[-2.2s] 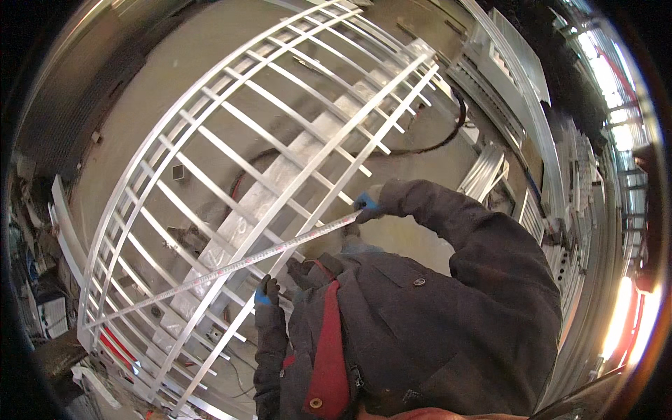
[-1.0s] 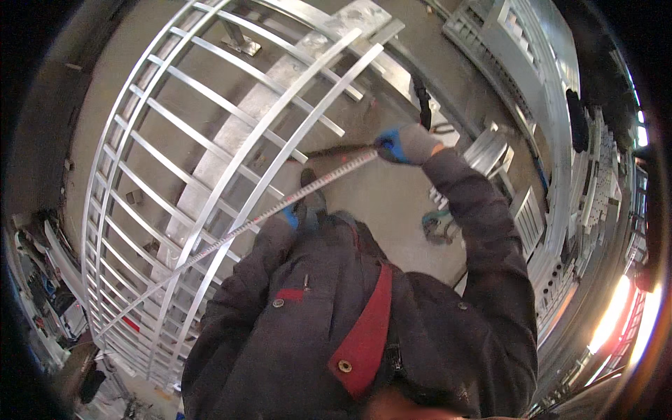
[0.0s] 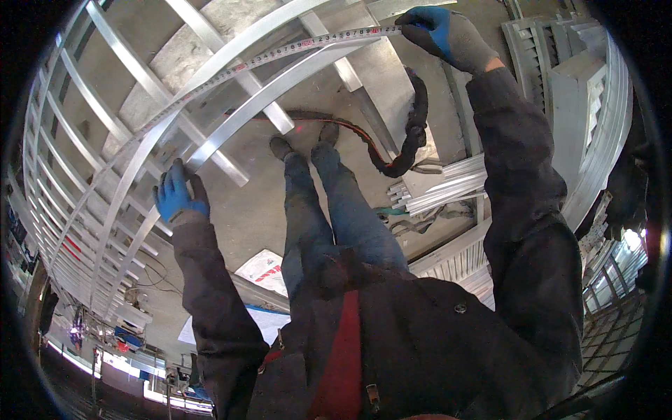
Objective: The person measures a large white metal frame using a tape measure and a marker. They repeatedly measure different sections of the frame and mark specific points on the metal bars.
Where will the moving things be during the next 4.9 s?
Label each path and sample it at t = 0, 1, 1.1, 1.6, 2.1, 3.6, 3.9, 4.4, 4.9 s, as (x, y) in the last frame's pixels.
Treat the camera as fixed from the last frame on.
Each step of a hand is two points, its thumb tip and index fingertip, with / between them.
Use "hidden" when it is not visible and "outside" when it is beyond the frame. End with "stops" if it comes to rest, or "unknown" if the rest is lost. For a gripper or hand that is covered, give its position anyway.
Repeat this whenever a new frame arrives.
left hand: (193, 177)/(178, 159) (187, 178)/(173, 162) (188, 178)/(173, 161) (195, 173)/(179, 159) (194, 174)/(179, 160) (194, 173)/(183, 145) stops

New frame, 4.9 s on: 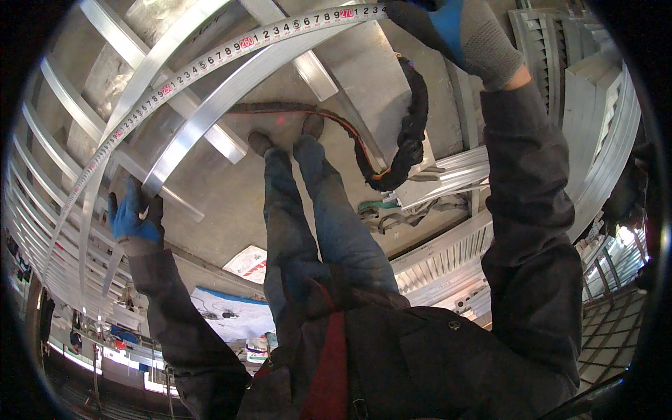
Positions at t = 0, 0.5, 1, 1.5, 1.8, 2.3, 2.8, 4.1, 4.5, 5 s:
tape measure: (395, 9) (394, 9) (390, 10) (389, 10) (390, 10) (389, 10) (387, 11) (503, 130) (492, 234) (255, 349)
left hand: (154, 199)/(134, 172) (155, 200)/(136, 172) (154, 198)/(138, 171) (154, 199)/(139, 170) (155, 198)/(138, 171) (158, 194)/(142, 167) (158, 191)/(142, 165) (128, 245)/(122, 216) (95, 287)/(91, 269) (82, 327)/(75, 318)
right hand: (395, 7)/(399, 2) (393, 8)/(399, 5) (390, 7)/(392, 4) (390, 8)/(390, 3) (391, 8)/(390, 6) (390, 4)/(389, 1) (384, 7)/(386, 5) (502, 128)/(505, 126) (474, 234)/(474, 224) (252, 300)/(268, 289)

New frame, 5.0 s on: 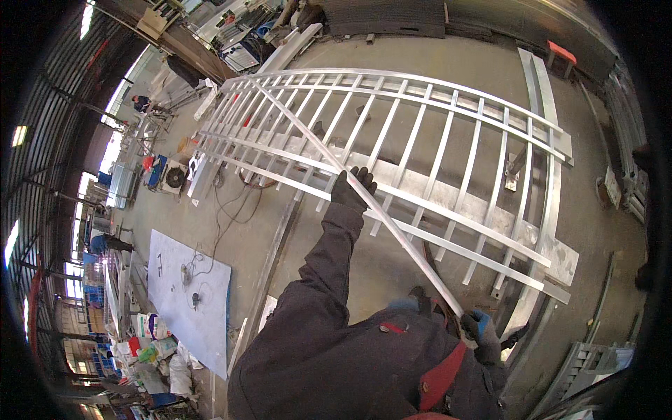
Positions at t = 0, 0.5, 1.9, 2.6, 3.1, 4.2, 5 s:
tape measure: (469, 323) (452, 318) (311, 285) (284, 243) (323, 222) (327, 225) (325, 229)
left hand: (343, 172)/(356, 169) (403, 209)/(418, 209) (332, 282)/(334, 287) (298, 242)/(298, 251) (345, 205)/(345, 217) (350, 207)/(349, 217) (348, 216)/(347, 226)
right hand: (466, 317)/(465, 323) (449, 311)/(447, 316) (429, 209)/(418, 202) (497, 156)/(490, 155) (489, 164)/(483, 164) (489, 168)/(484, 167) (485, 170)/(479, 170)

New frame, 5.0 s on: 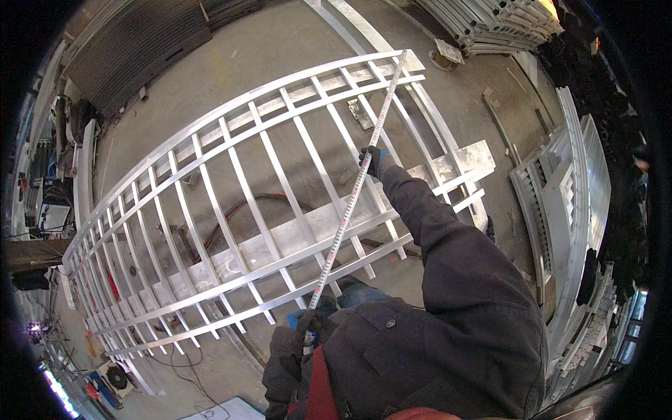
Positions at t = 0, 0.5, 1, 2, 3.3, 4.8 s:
tape measure: (309, 337) (306, 336) (305, 336) (292, 325) (209, 365) (119, 362)
right hand: (367, 147)/(361, 151) (367, 144)/(360, 147) (365, 145)/(359, 149) (333, 249)/(328, 249) (209, 363)/(215, 363) (154, 366)/(160, 367)

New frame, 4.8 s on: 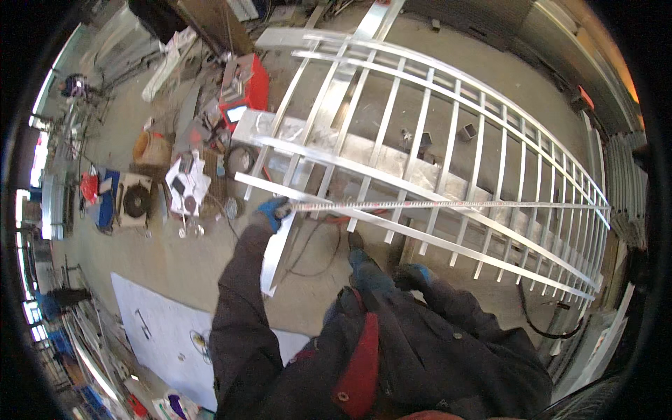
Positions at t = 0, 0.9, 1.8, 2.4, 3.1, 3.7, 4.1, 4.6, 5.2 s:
tape measure: (284, 210) (229, 178) stops
left hand: (288, 210)/(286, 199) (228, 182)/(230, 171) stops
right hand: (399, 267)/(394, 271) (305, 198)/(308, 192) (272, 184)/(272, 172) (280, 194)/(282, 182) (282, 194)/(286, 184) stops

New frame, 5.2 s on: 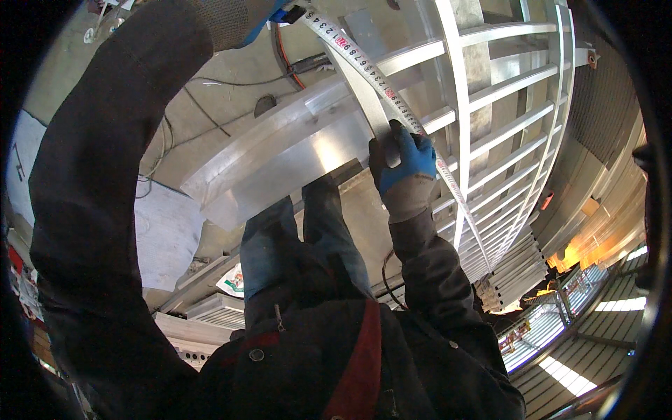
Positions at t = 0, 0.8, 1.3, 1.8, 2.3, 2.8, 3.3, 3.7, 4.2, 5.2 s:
tape measure: (288, 13) (288, 6) (290, 10) (286, 14) (284, 16) (285, 13) (286, 12) (286, 11) (287, 11) outside
left hand: (272, 8)/outside (278, 4)/outside outside (274, 1)/(274, 1) outside outside outside outside outside outside
right hand: (375, 145)/(393, 124) (375, 145)/(392, 125) (374, 145)/(392, 126) (374, 143)/(394, 127) (375, 142)/(395, 126) (376, 146)/(398, 129) (376, 164)/(400, 140) (372, 168)/(388, 140) (374, 169)/(385, 140) (364, 187)/(383, 158)

